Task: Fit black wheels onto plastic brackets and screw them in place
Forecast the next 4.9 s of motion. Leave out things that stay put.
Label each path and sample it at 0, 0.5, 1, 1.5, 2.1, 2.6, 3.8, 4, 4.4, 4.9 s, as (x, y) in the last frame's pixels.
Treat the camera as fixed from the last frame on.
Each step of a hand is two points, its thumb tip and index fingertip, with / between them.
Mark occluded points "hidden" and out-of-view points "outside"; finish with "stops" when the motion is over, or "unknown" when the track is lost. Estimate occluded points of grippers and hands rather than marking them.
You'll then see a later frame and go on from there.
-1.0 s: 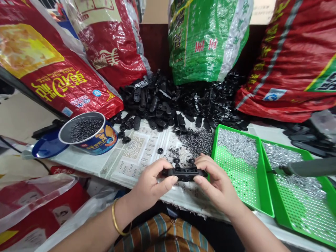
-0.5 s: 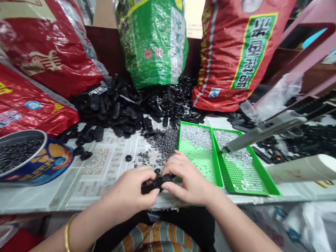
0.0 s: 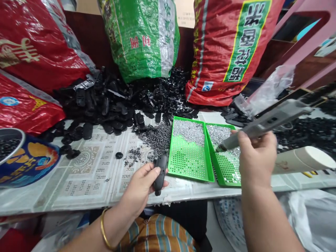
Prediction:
black plastic bracket: (160, 174) (161, 175) (160, 173) (162, 171) (163, 170) (163, 168) (161, 182) stops
gray electric screwdriver: (262, 126) (233, 142) (226, 140) (244, 145) (219, 150) (207, 168) (225, 139) (233, 139) (227, 148) (213, 145)
right hand: (239, 131)/(249, 127) (219, 142)/(208, 135) (214, 140)/(205, 135) (247, 142)/(218, 134) (218, 151)/(195, 145) (195, 174)/(178, 163) (212, 140)/(203, 135) (225, 140)/(210, 133) (242, 153)/(202, 138) (213, 150)/(187, 140)

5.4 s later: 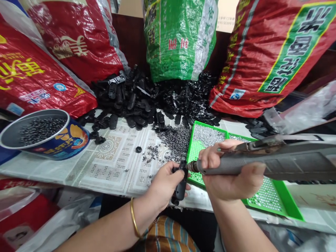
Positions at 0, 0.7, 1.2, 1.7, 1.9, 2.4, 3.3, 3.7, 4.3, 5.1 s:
black plastic bracket: (181, 183) (179, 183) (189, 167) (196, 157) (187, 155) (185, 160) (185, 159) (184, 163) (182, 166) (185, 167)
gray electric screwdriver: (273, 160) (277, 180) (237, 148) (259, 145) (300, 160) (268, 152) (303, 157) (287, 164) (284, 177) outside
left hand: (187, 170)/(182, 170) (187, 172)/(183, 170) (192, 161)/(183, 144) (190, 168)/(188, 172) (183, 164)/(181, 168) (180, 166)/(176, 169) (179, 166)/(177, 170) (182, 170)/(180, 173) (184, 171)/(182, 175) unknown
right hand: (263, 164)/(227, 149) (265, 195)/(225, 165) (199, 153)/(205, 148) (220, 145)/(223, 142) (271, 153)/(252, 143) (256, 151)/(239, 142) (307, 160)/(259, 144) (332, 174)/(248, 146) (297, 193)/(231, 167) outside

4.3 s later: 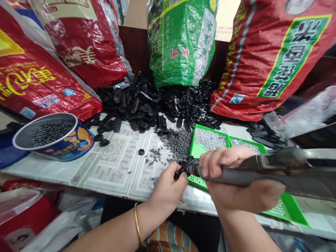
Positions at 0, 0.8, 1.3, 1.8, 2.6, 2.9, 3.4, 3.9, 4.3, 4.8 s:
black plastic bracket: (184, 168) (187, 169) (189, 169) (154, 173) (86, 164) (100, 164) (108, 169) (111, 167) (121, 163) (150, 169)
gray electric screwdriver: (276, 174) outside hidden hidden hidden hidden hidden hidden hidden (293, 144)
round black plastic wheel: hidden hidden hidden hidden (102, 153) (106, 159) (116, 165) (119, 164) (130, 161) (151, 168)
right hand: (285, 187)/(230, 166) outside/(331, 178) unknown

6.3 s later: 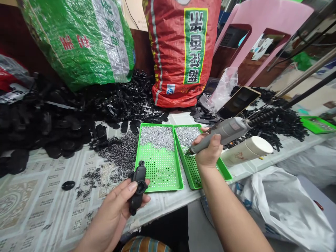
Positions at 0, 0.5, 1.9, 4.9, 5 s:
gray electric screwdriver: (220, 135) (229, 136) (200, 160) hidden hidden
left hand: (139, 181)/(143, 179) (138, 181)/(144, 179) (135, 180)/(138, 186) (53, 182)/(69, 175) (67, 164)/(82, 155)
right hand: (219, 135)/(203, 131) (231, 137)/(210, 130) (209, 183)/(156, 154) unknown

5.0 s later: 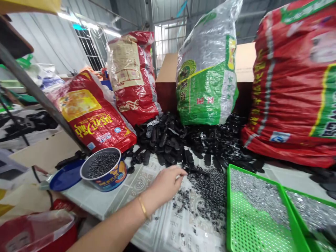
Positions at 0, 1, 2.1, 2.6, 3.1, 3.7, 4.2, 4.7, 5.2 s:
black plastic bracket: hidden (188, 171) (160, 219) (167, 225) (173, 231) (171, 234) (173, 240) (171, 238) (159, 228)
left hand: (181, 179)/(188, 176) (187, 164)/(188, 167) (160, 204)/(162, 205) (170, 212)/(169, 209) (176, 220)/(175, 215) (177, 221)/(178, 218) (180, 221)/(178, 221) (178, 223)/(175, 220) (165, 209)/(163, 208)

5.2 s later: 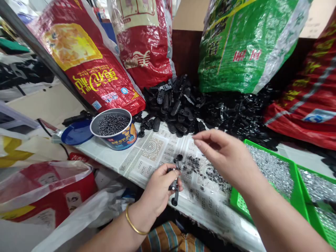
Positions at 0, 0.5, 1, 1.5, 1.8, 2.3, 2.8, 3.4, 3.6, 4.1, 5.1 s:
black plastic bracket: (175, 185) (176, 182) (175, 176) (179, 171) (180, 173) (174, 164) (174, 161) (176, 161) stops
left hand: (181, 171)/(178, 170) (181, 171)/(179, 169) (179, 175)/(177, 169) (186, 173)/(183, 170) (189, 178)/(185, 173) (178, 168)/(176, 164) (178, 167)/(179, 163) (181, 168)/(181, 164) (182, 169)/(182, 164) (181, 169)/(182, 165) (184, 173)/(184, 166)
right hand: (195, 146)/(192, 143) (180, 169)/(183, 171) (204, 160)/(200, 160) (195, 172)/(194, 172) (191, 180)/(188, 178) (187, 165)/(188, 161) (180, 169)/(181, 171) (184, 171)/(184, 171) stops

